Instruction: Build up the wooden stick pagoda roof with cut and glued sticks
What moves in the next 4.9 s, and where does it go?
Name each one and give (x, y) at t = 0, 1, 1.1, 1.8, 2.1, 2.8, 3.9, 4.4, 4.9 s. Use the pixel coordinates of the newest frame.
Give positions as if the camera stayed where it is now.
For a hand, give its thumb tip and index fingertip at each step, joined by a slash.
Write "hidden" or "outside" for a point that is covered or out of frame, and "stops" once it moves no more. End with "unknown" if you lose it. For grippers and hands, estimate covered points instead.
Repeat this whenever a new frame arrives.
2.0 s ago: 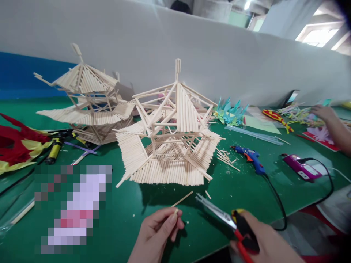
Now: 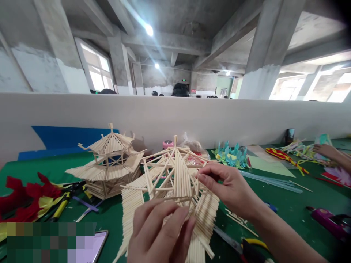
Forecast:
short wooden stick piece: (196, 183) (194, 182) (195, 182) (196, 184) (196, 185) (192, 182) (196, 186) (207, 247) outside
left hand: (185, 221)/(189, 208) (189, 195)/(193, 190) (188, 195)/(193, 189) (189, 204)/(194, 194) (188, 200)/(194, 193) (189, 192)/(191, 187) (189, 203)/(196, 196) unknown
right hand: (200, 176)/(198, 184) (197, 177)/(198, 184) (197, 178)/(197, 185) (197, 174)/(202, 185) (196, 178)/(196, 188) (194, 180)/(195, 187) (202, 190)/(196, 188) outside outside/(265, 252)

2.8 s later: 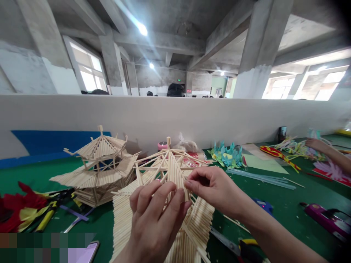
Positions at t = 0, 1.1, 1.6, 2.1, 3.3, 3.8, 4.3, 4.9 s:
red and yellow handled scissors: (237, 250) (237, 250) (237, 250) (242, 253) outside outside outside outside
short wooden stick piece: (186, 187) (190, 191) (203, 257) outside outside outside outside outside
left hand: (183, 198)/(185, 192) (183, 210)/(190, 202) unknown
right hand: (188, 185)/(189, 192) (196, 195)/(190, 194) outside outside/(263, 254) outside unknown

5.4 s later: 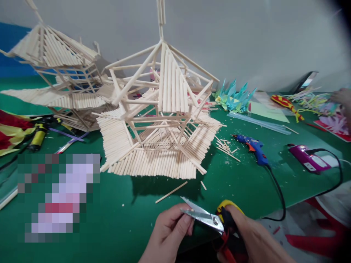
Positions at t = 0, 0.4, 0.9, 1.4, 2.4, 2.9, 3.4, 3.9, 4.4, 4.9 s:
red and yellow handled scissors: (219, 222) (219, 227) (219, 232) (216, 226) (213, 224) (214, 226) (215, 231) (215, 229) (216, 234) (216, 236)
short wooden stick piece: (192, 211) (191, 215) (191, 217) (189, 213) (192, 216) (192, 218) (192, 220) (191, 222) (192, 225) (191, 225)
left hand: (191, 213)/(191, 232) (189, 217)/(192, 232) (188, 220)/(195, 228) (189, 217)/(194, 228) (190, 218)/(196, 231) (192, 220)/(198, 231) (191, 223)/(197, 236) (190, 228)/(198, 236) (193, 232)/(201, 239) (192, 232)/(198, 248)
right hand: (229, 249)/(225, 228) (228, 252)/(225, 233) (233, 250)/(224, 234) (223, 244)/(221, 234) (220, 247)/(218, 225) (222, 253)/(218, 225) (223, 254)/(218, 233) (223, 250)/(217, 226) (224, 254)/(220, 236) (222, 255)/(218, 237)

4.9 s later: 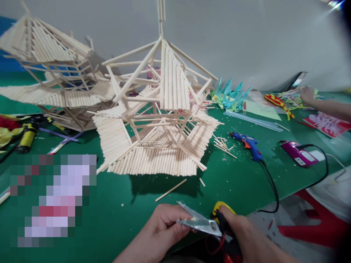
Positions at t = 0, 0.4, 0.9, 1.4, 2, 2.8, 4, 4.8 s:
red and yellow handled scissors: (217, 228) (216, 224) (215, 221) (214, 225) (218, 217) (216, 214) (216, 216) (225, 170)
short wooden stick piece: (192, 220) (190, 213) (187, 213) (184, 221) (188, 209) (188, 210) (183, 209) hidden
left hand: (193, 226)/(200, 241) (189, 217)/(197, 225) (194, 217)/(203, 225) (197, 226)/(201, 243) (187, 216)/(189, 211) (190, 216)/(192, 213) (187, 215)/(193, 228) unknown
right hand: (222, 247)/(217, 230) (223, 247)/(218, 230) (223, 246)/(217, 219) (229, 240)/(222, 229) (226, 234)/(226, 221) (222, 226)/(223, 211) (219, 230)/(220, 218) (240, 181)/(237, 169)

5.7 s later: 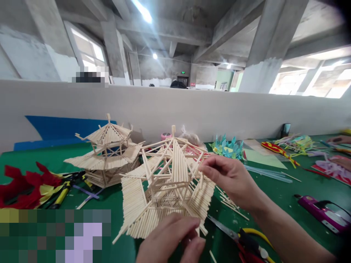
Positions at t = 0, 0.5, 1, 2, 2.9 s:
short wooden stick piece: (201, 178) (191, 171) stops
right hand: (202, 171)/(202, 177) (191, 165)/(190, 171) (190, 166)/(190, 170) (189, 168)/(188, 153) (189, 162)/(185, 154)

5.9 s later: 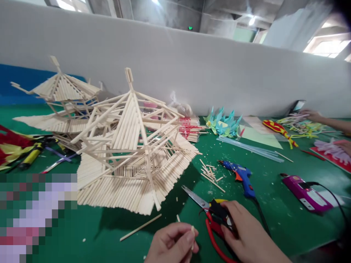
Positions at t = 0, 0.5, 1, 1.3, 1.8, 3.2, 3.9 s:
red and yellow handled scissors: (208, 208) (226, 215) outside outside outside outside outside
short wooden stick piece: hidden (149, 241) (135, 242) (136, 245) (136, 248) (133, 255) (132, 246)
right hand: (230, 228)/(219, 208) (225, 232)/(225, 213) outside/(186, 254) outside/(177, 255) outside/(169, 262) outside outside

